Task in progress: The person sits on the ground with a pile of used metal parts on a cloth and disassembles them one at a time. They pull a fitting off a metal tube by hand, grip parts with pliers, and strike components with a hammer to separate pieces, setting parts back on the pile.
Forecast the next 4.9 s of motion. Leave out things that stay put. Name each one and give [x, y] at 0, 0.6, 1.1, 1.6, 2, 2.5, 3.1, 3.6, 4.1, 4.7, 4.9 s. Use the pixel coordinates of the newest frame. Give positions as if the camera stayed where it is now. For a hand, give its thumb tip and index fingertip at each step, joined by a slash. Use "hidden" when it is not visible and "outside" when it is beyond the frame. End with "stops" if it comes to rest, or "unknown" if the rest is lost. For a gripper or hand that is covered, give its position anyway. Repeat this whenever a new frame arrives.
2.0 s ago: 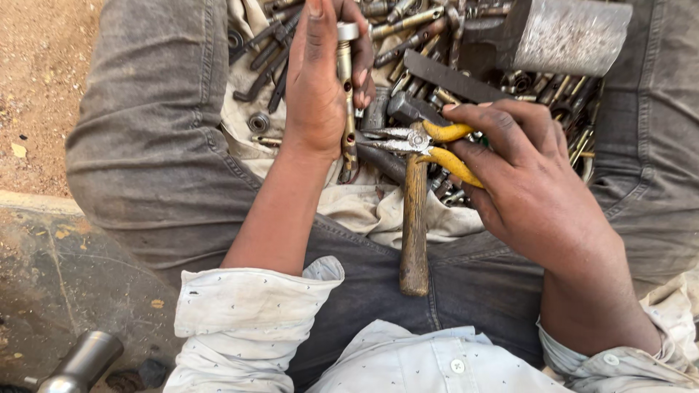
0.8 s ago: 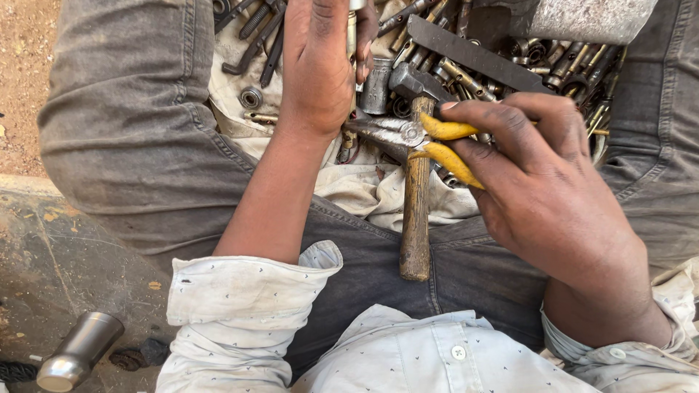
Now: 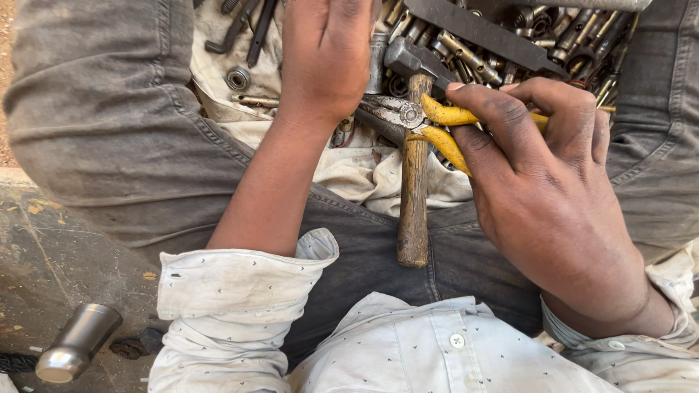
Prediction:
brass shaft with bearing on its end: [342, 34] [334, 68] [326, 62] [322, 57] [333, 70] [337, 70] [331, 69] [338, 65] [346, 64] [336, 65] [337, 68]
yellow-handled pliers: [427, 120] [408, 128] [413, 127] [431, 79] [428, 68] [426, 72] [411, 92] [388, 110] [444, 53] [436, 68] [430, 71]
left hand: outside/[364, 32] outside/[338, 24] outside/[322, 15] outside/[320, 17] outside/[333, 9] outside/[342, 24] outside/[339, 14] outside/[359, 25] outside/[358, 29] outside/[344, 14] outside/[346, 21]
right hand: [466, 161]/[459, 130] [418, 162]/[430, 156] [425, 166]/[429, 135] [452, 135]/[452, 99] [465, 125]/[457, 83] [451, 120]/[450, 86] [423, 134]/[419, 133] [446, 106]/[456, 154] [439, 117]/[435, 99] [454, 130]/[450, 89] [446, 133]/[442, 89]

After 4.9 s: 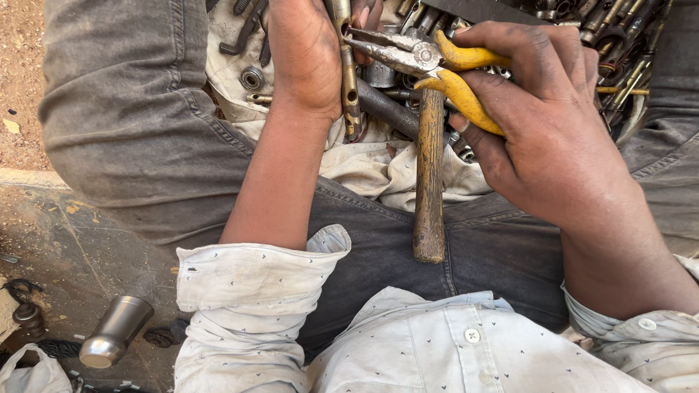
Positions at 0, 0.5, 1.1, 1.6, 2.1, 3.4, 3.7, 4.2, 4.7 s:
brass shaft with bearing on its end: [347, 63] [348, 61] [348, 56] [340, 50] [339, 51] [369, 57] [361, 54] [373, 44] [373, 41]
yellow-handled pliers: [441, 62] [434, 75] [458, 47] [430, 63] [424, 70] [436, 64] [458, 59] [446, 54] [502, 19]
thin red wire: hidden hidden hidden hidden hidden [369, 5] outside [343, 25] [358, 14]
left hand: outside/[355, 15] outside/[350, 24] outside/[351, 6] outside outside outside outside [364, 128]/outside [356, 107]/outside
right hand: [459, 125]/[454, 81] [445, 124]/[457, 94] [467, 107]/[473, 69] [452, 120]/[445, 73] [431, 119]/[441, 87] [498, 70]/[486, 137] [461, 102]/[452, 100] [462, 88]/[480, 68] [484, 75]/[487, 50]

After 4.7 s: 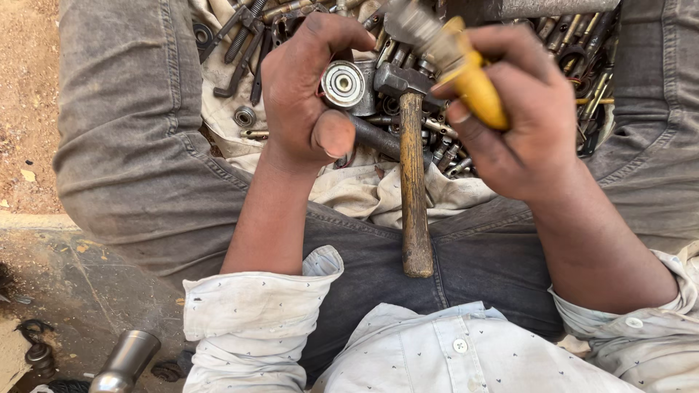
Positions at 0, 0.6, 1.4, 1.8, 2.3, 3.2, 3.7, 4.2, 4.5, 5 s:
brass shaft with bearing on its end: [343, 84] [337, 73] [345, 74] [336, 64] [323, 115] [321, 81] [295, 69] [245, 53] [274, 43] [318, 41]
yellow-handled pliers: [454, 57] [434, 86] [415, 90] [451, 66] [447, 52] [429, 70] [507, 13] [412, 89] [416, 40] [424, 30]
thin red wire: [330, 60] [345, 48] [343, 37] [357, 12] hidden hidden hidden hidden hidden hidden
left hand: [329, 143]/[356, 38] [273, 94]/outside [307, 97]/outside [326, 30]/[354, 5] [342, 28]/[356, 40] [354, 38]/[365, 4] [347, 57]/[331, 27] outside [302, 49]/[278, 1] [356, 49]/outside
right hand: [445, 105]/[447, 82] [448, 130]/[439, 114] [429, 135]/[410, 122] [435, 101]/[456, 86] [437, 100]/[433, 101] [481, 63]/[465, 119] [496, 69]/[475, 81] [428, 121]/[425, 93] [420, 96]/[432, 59] [369, 124]/[360, 47]

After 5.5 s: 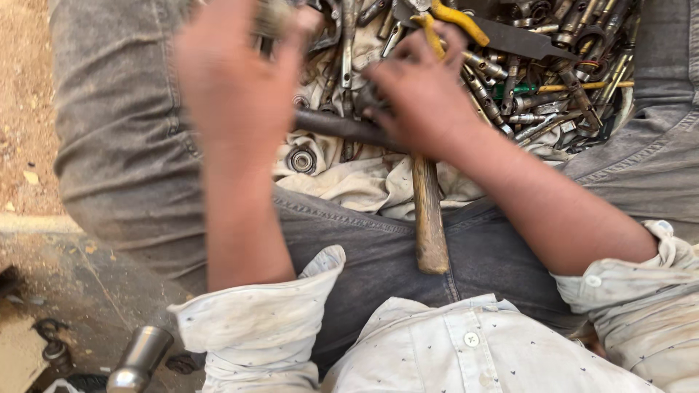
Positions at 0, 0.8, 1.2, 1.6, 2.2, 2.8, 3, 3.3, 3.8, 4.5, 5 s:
brass shaft with bearing on its end: [275, 20] [145, 66] [92, 65] [32, 72] [104, 112] hidden hidden [300, 95] stops
dark steel pipe: [347, 129] [289, 129] [317, 137] [307, 141] [288, 102] [307, 102] [312, 103] [302, 91] [303, 85] [295, 84] [295, 84]
short silver metal cylinder: [371, 96] [398, 83] hidden hidden hidden [366, 74] stops
left hand: [295, 11]/[265, 1] [292, 6]/outside outside outside [260, 1]/[226, 14] [320, 151]/[213, 87] [342, 157]/[244, 78] [275, 124]/outside [268, 116]/outside outside [253, 40]/[240, 22]
right hand: [367, 117]/[363, 85] [340, 130]/[293, 89] [362, 137]/[337, 93] [334, 113]/[350, 51] [304, 98]/[293, 55] [293, 109]/[284, 69] [290, 120]/[280, 63] [313, 98]/[290, 53] [315, 96]/[300, 47] [407, 85]/[410, 1] [396, 116]/[395, 80]

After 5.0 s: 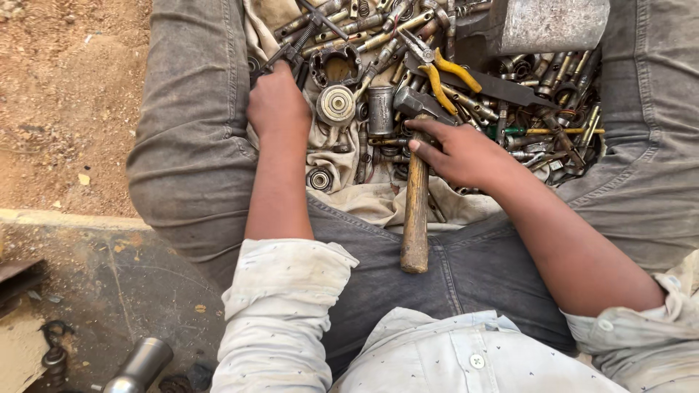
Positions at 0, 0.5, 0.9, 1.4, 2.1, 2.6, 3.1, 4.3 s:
wooden-handled hammer: [418, 177] [418, 177] [418, 177] [418, 177] [418, 177] [468, 167] [564, 222] [689, 228]
steel punch with mushroomed head: [271, 63] [274, 70] [267, 77] [260, 59] [307, 83] [329, 77] [367, 83] [397, 79]
left hand: [290, 84]/[282, 70] [297, 96]/[289, 70] [277, 103]/[265, 86] [297, 49]/[327, 60] [350, 68]/[356, 93] [367, 58]/[367, 87] [398, 63]/[383, 84] [417, 74]/[406, 65]
right hand: [405, 146]/[404, 119] [397, 143]/[397, 123] [399, 142]/[398, 125] [398, 141]/[404, 123] [397, 141]/[403, 124] [424, 122]/[420, 108] [553, 177]/[577, 95] [586, 213]/[599, 104]

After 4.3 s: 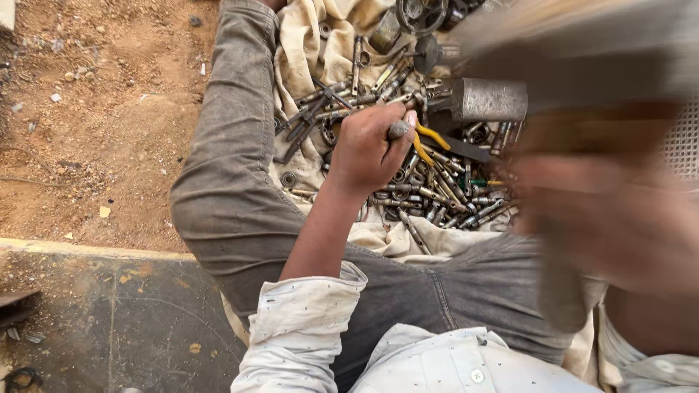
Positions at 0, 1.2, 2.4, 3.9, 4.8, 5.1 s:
brass shaft with bearing on its end: hidden hidden [371, 162] [375, 162] [358, 152] [356, 154]
wooden-handled hammer: [568, 164] [434, 226] [436, 200] stops
steel punch with mushroomed head: [398, 130] [326, 135] hidden hidden hidden hidden
dark L-shaped steel rod: [297, 140] hidden hidden [300, 88] [307, 189] [299, 191]
left hand: [411, 127]/[403, 121] [357, 134]/[359, 145] [327, 125]/[305, 108] [307, 101]/[309, 83] [369, 162]/[331, 178] [367, 162]/[326, 185]
right hand: [525, 172]/[522, 123] [390, 201]/[399, 155] [336, 188]/[341, 152] [340, 183]/[347, 150] [335, 176]/[337, 143] [338, 174]/[335, 144]

